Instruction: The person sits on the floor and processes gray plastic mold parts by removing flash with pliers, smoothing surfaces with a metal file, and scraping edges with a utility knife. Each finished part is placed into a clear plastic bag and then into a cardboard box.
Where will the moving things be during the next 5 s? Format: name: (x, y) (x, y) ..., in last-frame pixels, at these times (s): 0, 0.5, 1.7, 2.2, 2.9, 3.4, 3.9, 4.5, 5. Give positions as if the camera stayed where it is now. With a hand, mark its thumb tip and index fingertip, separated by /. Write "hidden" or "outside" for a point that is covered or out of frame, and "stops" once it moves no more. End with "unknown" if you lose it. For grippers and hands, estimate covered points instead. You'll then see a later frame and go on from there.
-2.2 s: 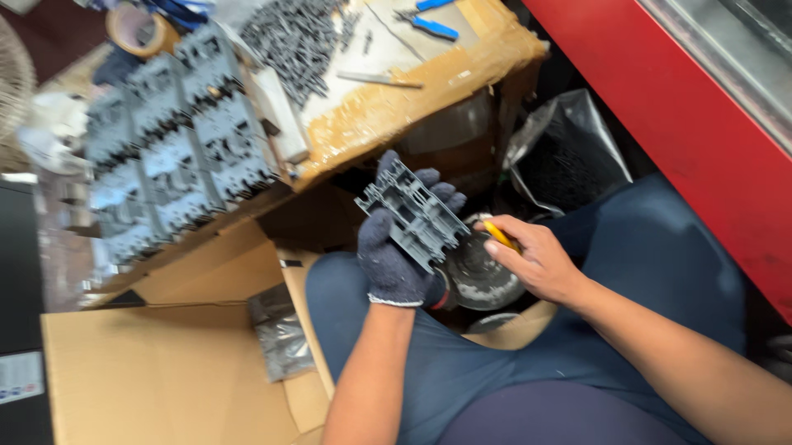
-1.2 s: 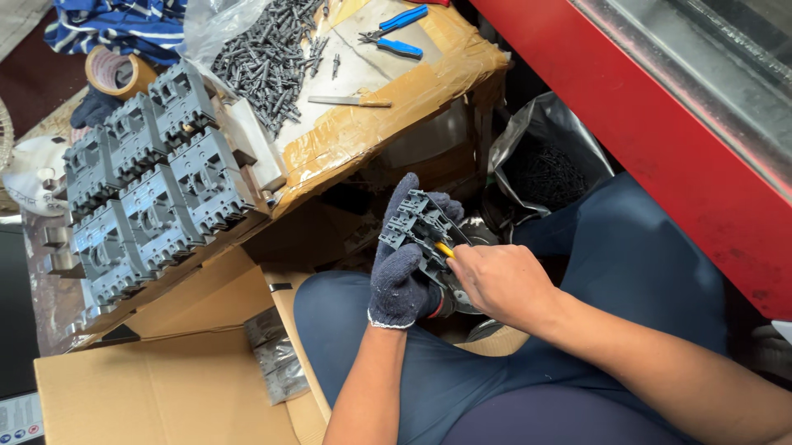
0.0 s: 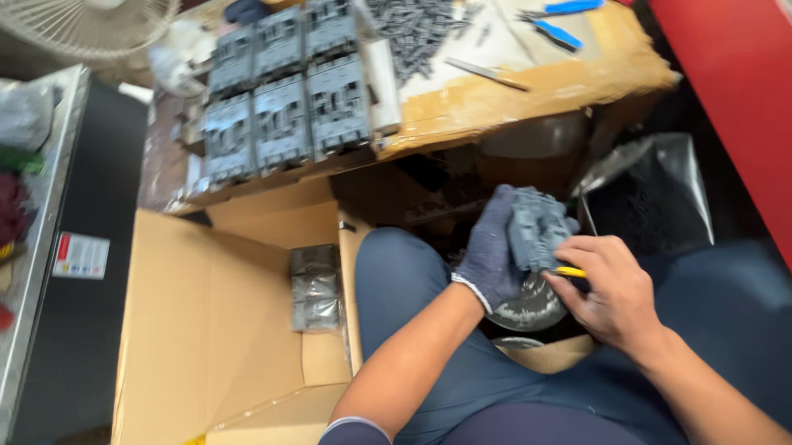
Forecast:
gray plastic molded housing: (540, 230) (381, 121) (207, 83) (207, 76) (209, 66) (202, 66) stops
yellow utility knife: (569, 271) (593, 250) (539, 245) (553, 242) (540, 223) (561, 233) (570, 245) (553, 258) (559, 186)
left hand: (506, 190)/(536, 195) (413, 147)/(365, 83) (205, 59)/(211, 54) unknown
right hand: (548, 276)/(561, 252) (573, 245)/(579, 228) (534, 258)/(540, 246) (547, 256)/(554, 246) (547, 240)/(548, 217) (560, 245)/(557, 218) (562, 254)/(559, 232) (548, 271)/(541, 250) (570, 208)/(564, 191)

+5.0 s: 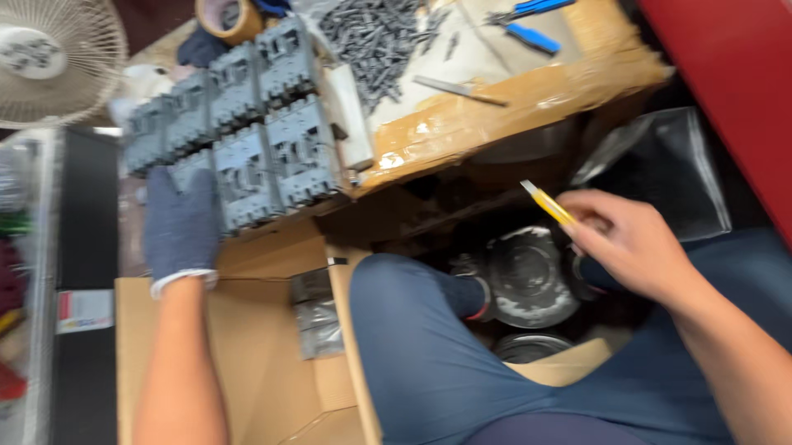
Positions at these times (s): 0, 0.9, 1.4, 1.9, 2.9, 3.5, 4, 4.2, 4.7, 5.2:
gray plastic molded housing: (194, 179) hidden hidden (191, 197) (433, 289) (488, 281) (495, 280) (498, 283) (516, 314) (535, 336)
yellow utility knife: (553, 209) (517, 74) stops
clear plastic bag: hidden hidden hidden (533, 200) (548, 279) (537, 289) (537, 268) (535, 279) (580, 264) (572, 249)
right hand: (569, 225)/(560, 206) (518, 121)/(518, 105) (526, 115)/(525, 100) (576, 186)/(573, 195) (576, 235)/(550, 243) (563, 247)/(537, 273) (543, 274)/(533, 263) (535, 276)/(537, 282) (606, 219)/(584, 241) (610, 225)/(581, 227)

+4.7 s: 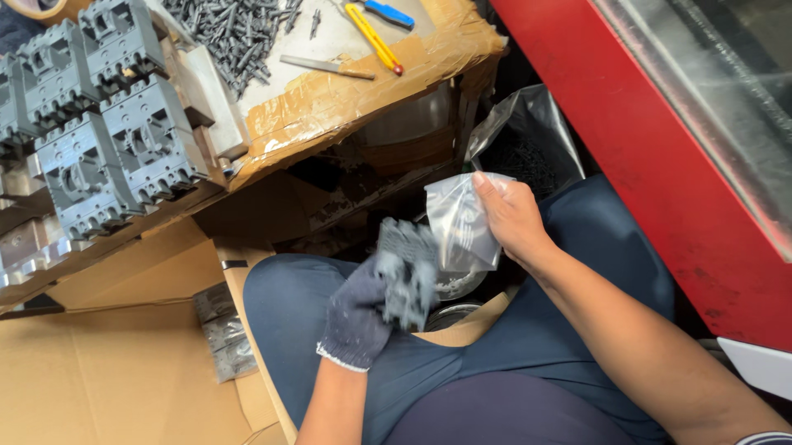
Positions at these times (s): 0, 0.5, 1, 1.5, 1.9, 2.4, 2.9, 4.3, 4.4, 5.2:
gray plastic molded housing: (407, 273) (427, 290) (407, 265) (404, 261) (400, 254) (405, 263) (423, 259) (411, 307) (409, 299) (383, 270)
clear plastic bag: (465, 222) (455, 209) (406, 206) (399, 202) (393, 195) (411, 196) (420, 247) (416, 301) (413, 295) (385, 266)
left hand: (379, 289)/(411, 248) (401, 292)/(419, 237) (389, 270)/(392, 222) (383, 263)/(386, 221) (384, 258)/(388, 215) (396, 262)/(392, 224) (406, 263)/(400, 236) (366, 259)/(365, 239) (366, 269)/(369, 244) (386, 286)/(351, 243)
right hand: (479, 178)/(466, 202) (481, 181)/(460, 188) (459, 218)/(454, 200) outside (431, 251)/(423, 212) (423, 255)/(432, 250) (442, 237)/(454, 240) (431, 280)/(384, 313) (425, 282)/(376, 302) (418, 313)/(415, 257)

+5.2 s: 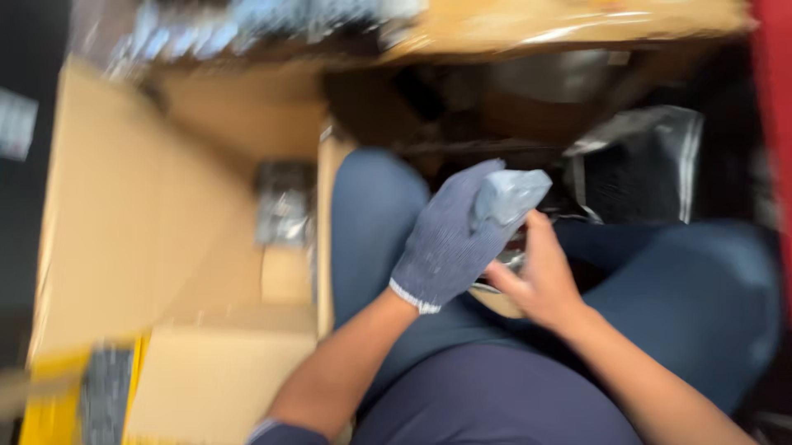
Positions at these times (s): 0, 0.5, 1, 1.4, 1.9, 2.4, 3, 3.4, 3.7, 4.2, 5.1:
gray plastic molded housing: (505, 200) (268, 209) hidden hidden hidden hidden hidden hidden hidden hidden hidden
clear plastic bag: (510, 198) (268, 209) hidden hidden hidden hidden hidden hidden hidden hidden hidden
large open cardboard box: (192, 241) (192, 241) (192, 241) (192, 241) (192, 241) (192, 241) (210, 231) (214, 223) (215, 218) (230, 216) (232, 210)
left hand: (502, 217)/(486, 161) (237, 195)/(229, 197) (281, 262)/(275, 273) (290, 265)/(287, 277) (289, 263)/(288, 274) (295, 215)/(299, 222) (333, 194)/(325, 197) (338, 193)/(323, 190) (335, 191)/(324, 189) stops
right hand: (487, 264)/(513, 211) (526, 219)/(524, 207) (525, 212)/(530, 203) (509, 212)/(515, 204) (507, 214)/(510, 204) (535, 209)/(540, 195) (580, 215)/(585, 208) (576, 196)/(579, 189) (551, 195)/(557, 188) (560, 192)/(568, 187) (550, 193)/(556, 186)

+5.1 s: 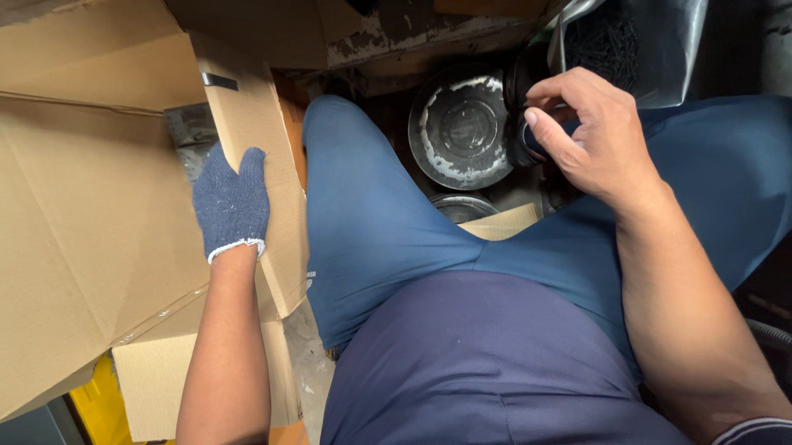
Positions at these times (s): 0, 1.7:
large open cardboard box: (136, 210) (177, 186)
left hand: (255, 151)/(242, 148) (467, 217)/(471, 192)

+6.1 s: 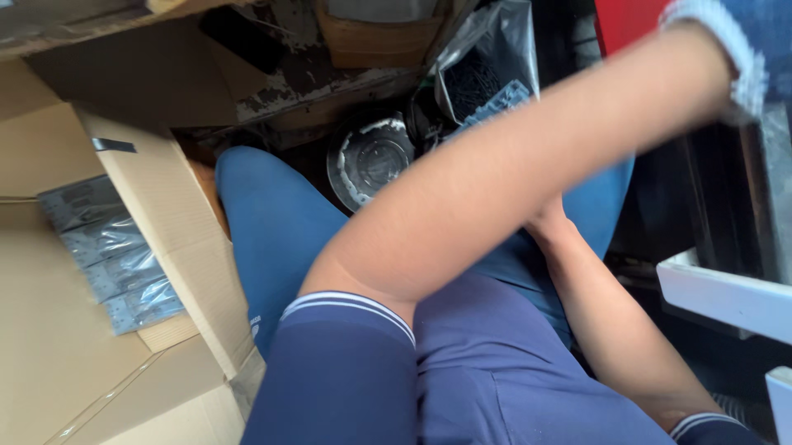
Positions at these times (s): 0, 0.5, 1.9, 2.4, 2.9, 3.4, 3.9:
gray plastic molded housing: (497, 106) (509, 122) (381, 126) (380, 128) (378, 164) (390, 143) (395, 183)
blue-handled cutting pliers: hidden hidden hidden (439, 165) (434, 188) (437, 194) (467, 142)
red sliding machine door with window: (656, 31) hidden hidden hidden (696, 44) stops
left hand: (722, 101)/outside (586, 199)/(627, 126) (386, 97)/(399, 80) (343, 99)/(386, 81) (338, 139)/(378, 109) (405, 167)/(391, 111) (368, 156)/(398, 129)
right hand: (508, 161)/(512, 140) (521, 147)/(512, 128) unknown

